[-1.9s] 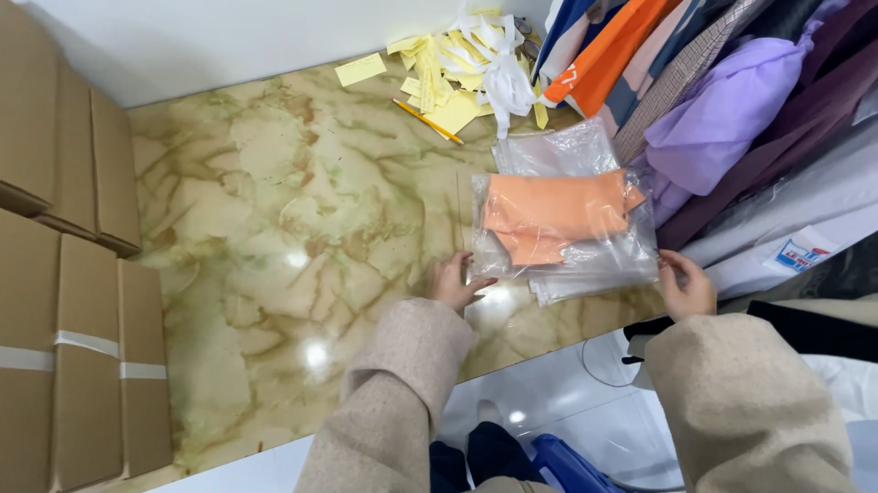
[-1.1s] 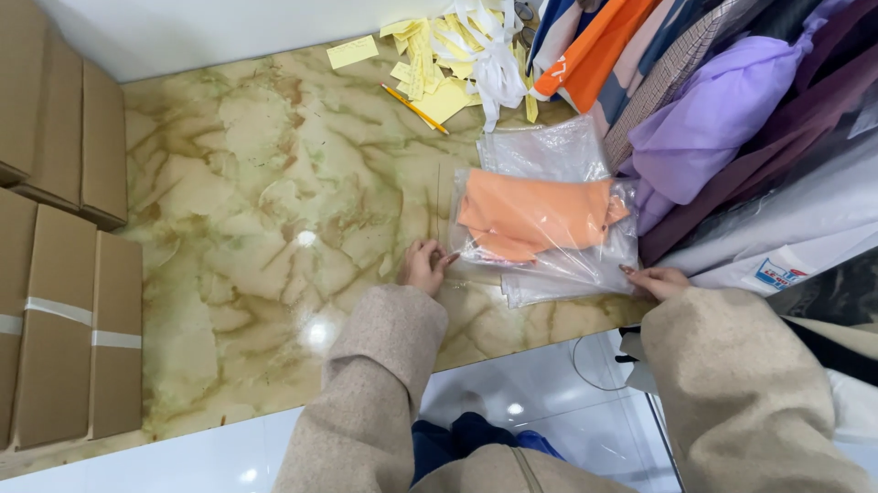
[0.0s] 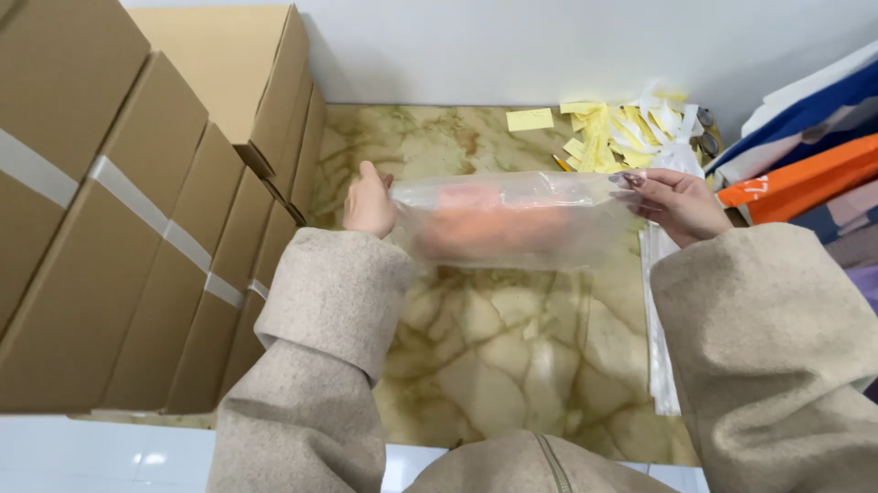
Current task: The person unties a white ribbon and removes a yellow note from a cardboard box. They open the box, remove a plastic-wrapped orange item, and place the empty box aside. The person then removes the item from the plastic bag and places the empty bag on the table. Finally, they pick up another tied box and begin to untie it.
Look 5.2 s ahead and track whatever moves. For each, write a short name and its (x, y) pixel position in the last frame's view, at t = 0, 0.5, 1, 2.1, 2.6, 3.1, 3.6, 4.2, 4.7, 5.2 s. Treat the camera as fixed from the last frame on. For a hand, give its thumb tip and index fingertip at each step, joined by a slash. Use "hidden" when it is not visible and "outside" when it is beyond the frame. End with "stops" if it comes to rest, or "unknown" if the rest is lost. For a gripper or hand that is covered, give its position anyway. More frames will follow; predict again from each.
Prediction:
clear plastic zip bag: (510, 219) (483, 162) (481, 206) (492, 245) (483, 258) (469, 251) (470, 248) (486, 250) (485, 253) (518, 254)
folded orange garment: (491, 227) (471, 128) (464, 153) (471, 182) (465, 185) (463, 183) (462, 185) (465, 188) (465, 188) (467, 202)
left hand: (384, 188)/(379, 187) (375, 141)/(376, 144) (390, 201)/(383, 200) (420, 317)/(424, 324) (413, 323)/(420, 331) (378, 312)/(383, 320) (360, 300)/(367, 311) (408, 313)/(386, 294) (445, 297)/(441, 297) (511, 344)/(513, 340)
right hand: (638, 183)/(628, 175) (581, 128)/(580, 122) (588, 173)/(566, 173) (459, 318)/(454, 322) (425, 323)/(426, 338) (490, 315)/(493, 334) (585, 317)/(589, 336) (535, 305)/(540, 312) (558, 325)/(551, 339) (522, 256)/(511, 258)

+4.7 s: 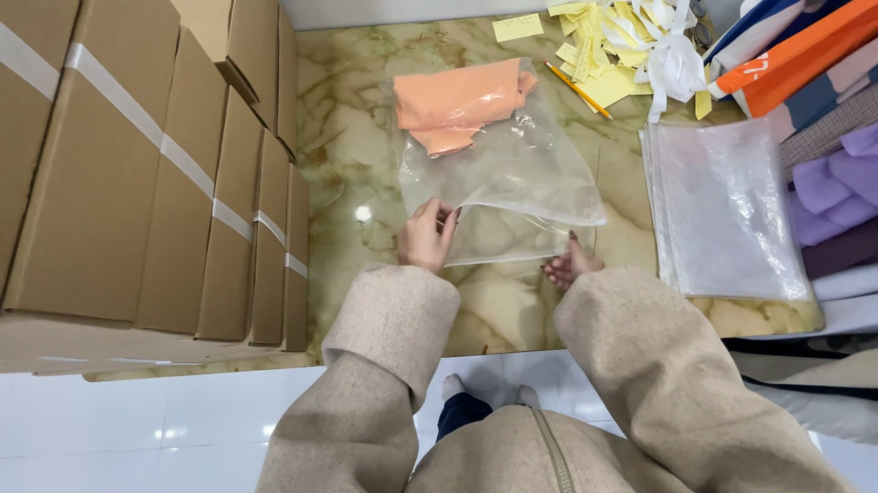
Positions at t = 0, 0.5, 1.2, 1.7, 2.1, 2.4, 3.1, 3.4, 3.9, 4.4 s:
clear plastic zip bag: (491, 167) (526, 164) (521, 178) (541, 188) (550, 205) (538, 208) (471, 197) (529, 232) (490, 250) (490, 250)
folded orange garment: (460, 101) (466, 116) (467, 115) (453, 142) (449, 159) (475, 165) (754, 175) (653, 86) (396, 73) (352, 54)
left hand: (455, 217)/(451, 217) (532, 245)/(534, 241) (467, 206)/(467, 204) (384, 159)/(374, 153) (413, 159)/(411, 158) (392, 153)/(391, 158) (352, 171)/(343, 184) (416, 207)/(407, 206) (405, 201)/(399, 205) (398, 202)/(395, 210)
right hand: (565, 238)/(559, 253) (522, 175)/(510, 181) (482, 104)/(475, 131) (461, 160)/(466, 146) (459, 176)/(463, 162) (479, 180)/(486, 164) (759, 192)/(770, 190) (670, 91)/(675, 88) (405, 70)/(421, 75) (382, 81)/(382, 81)

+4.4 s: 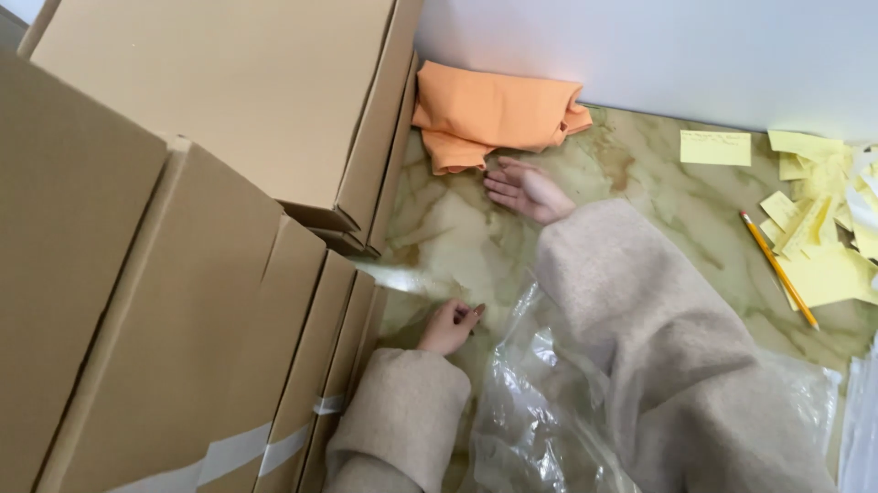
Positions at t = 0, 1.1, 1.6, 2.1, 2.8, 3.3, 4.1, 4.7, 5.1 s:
clear plastic zip bag: (562, 404) (615, 346) (570, 326) (517, 349) (515, 361) (517, 383) (534, 385) (597, 374) (600, 396)
left hand: (479, 316)/(472, 318) (477, 364)/(455, 350) (534, 471)/(527, 465) (427, 480)/(445, 464) (585, 470)/(597, 491) outside outside outside outside
right hand: (504, 167)/(503, 157) outside/(676, 489) (643, 484)/(633, 476) (644, 485)/(643, 467) outside outside outside outside outside

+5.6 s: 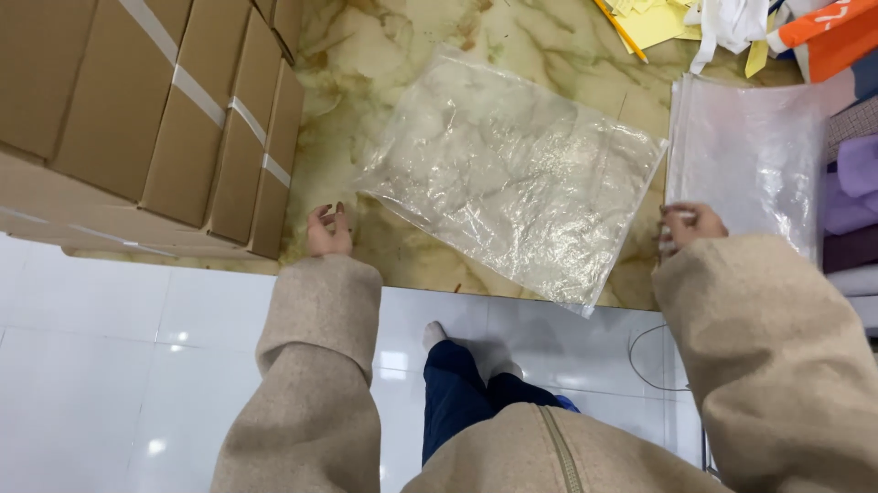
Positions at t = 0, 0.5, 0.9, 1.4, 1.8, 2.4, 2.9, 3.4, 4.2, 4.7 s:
clear plastic zip bag: (514, 178) (513, 175) (522, 178) (514, 176) (514, 181) (522, 183) (511, 191) (505, 193) (515, 185) (537, 185)
left hand: (340, 206)/(328, 206) (344, 183)/(340, 190) (363, 243)/(363, 245) (458, 236)/(449, 205) (390, 235)/(362, 207) (472, 126)/(462, 96) (430, 115)/(401, 80) (391, 185)/(384, 184) (473, 188)/(458, 188) (498, 185)/(487, 182)
right hand: (659, 211)/(670, 206) (615, 270)/(625, 269) (646, 233)/(651, 228) (501, 260)/(494, 230) (592, 246)/(606, 214) (599, 192)/(623, 159) (610, 194)/(650, 172) (630, 208)/(641, 209) (575, 177)/(578, 171) (578, 206)/(583, 207)

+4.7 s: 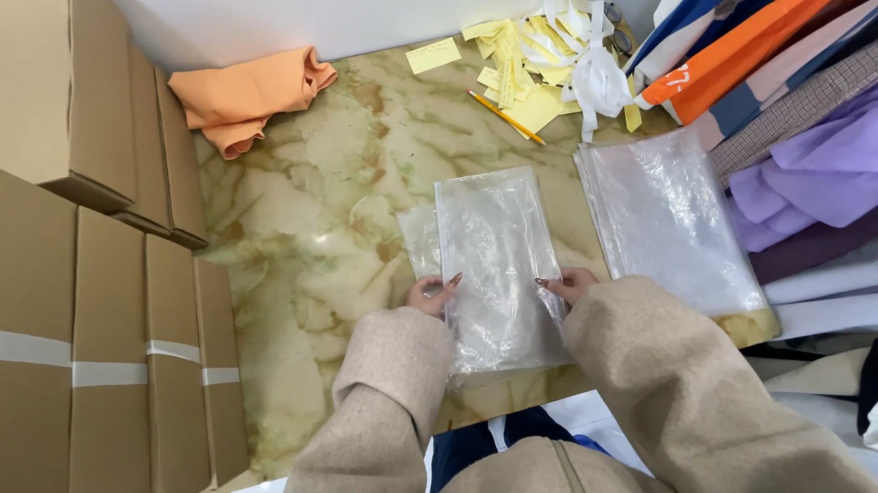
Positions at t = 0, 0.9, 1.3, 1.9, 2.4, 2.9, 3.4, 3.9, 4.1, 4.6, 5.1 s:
clear plastic zip bag: (494, 271) (656, 220) (655, 223) (655, 220) (658, 221) (671, 232) stops
left hand: (457, 283)/(445, 280) (631, 231)/(618, 232) (647, 224)/(634, 228) (618, 239)/(598, 197) (578, 213)/(566, 178) (433, 232)/(440, 195) outside unknown
right hand: (539, 284)/(544, 280) (723, 246)/(735, 211) (711, 251)/(718, 219) (694, 263)/(700, 229) (687, 253)/(692, 220) (590, 266)/(569, 246) (297, 383)/(275, 341) unknown

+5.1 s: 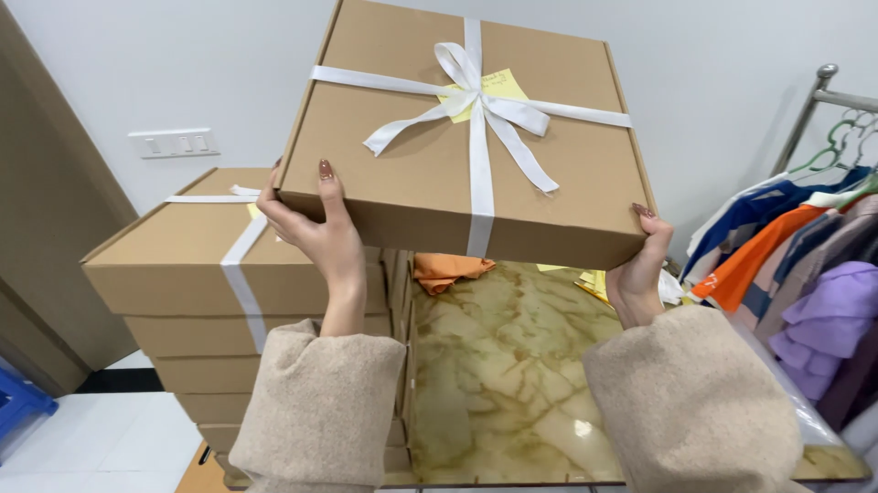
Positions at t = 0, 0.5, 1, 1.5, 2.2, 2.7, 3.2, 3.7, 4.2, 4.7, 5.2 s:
brown cardboard box: (469, 137) (588, 274) (575, 387) (559, 390) stops
yellow note: (483, 95) (605, 247) (576, 359) (558, 372) (564, 398) (588, 317) (573, 281) (556, 272) (554, 264) stops
white ribbon with bow: (476, 95) (593, 250) (572, 363) (558, 379) (558, 379) (558, 379) (558, 379) (558, 379) (558, 379) (552, 358) (557, 345)
left hand: (331, 167)/(281, 172) (520, 313)/(488, 312) (523, 409)/(490, 409) (479, 403)/(457, 392) (505, 337)/(505, 329) (560, 316)/(556, 315) (536, 310)/(537, 310) (530, 314)/(527, 319) (521, 298)/(524, 296) (521, 355)/(520, 343) (522, 377)/(515, 359)
right hand: (650, 215)/(638, 210) (758, 326)/(747, 323) (702, 417)/(689, 410) (656, 379)/(661, 382) (572, 388)/(575, 375) (600, 310)/(608, 309) (588, 283)/(590, 285) (568, 274)/(573, 279) (587, 267)/(590, 275) (587, 363)/(593, 366) (592, 375)/(593, 379)

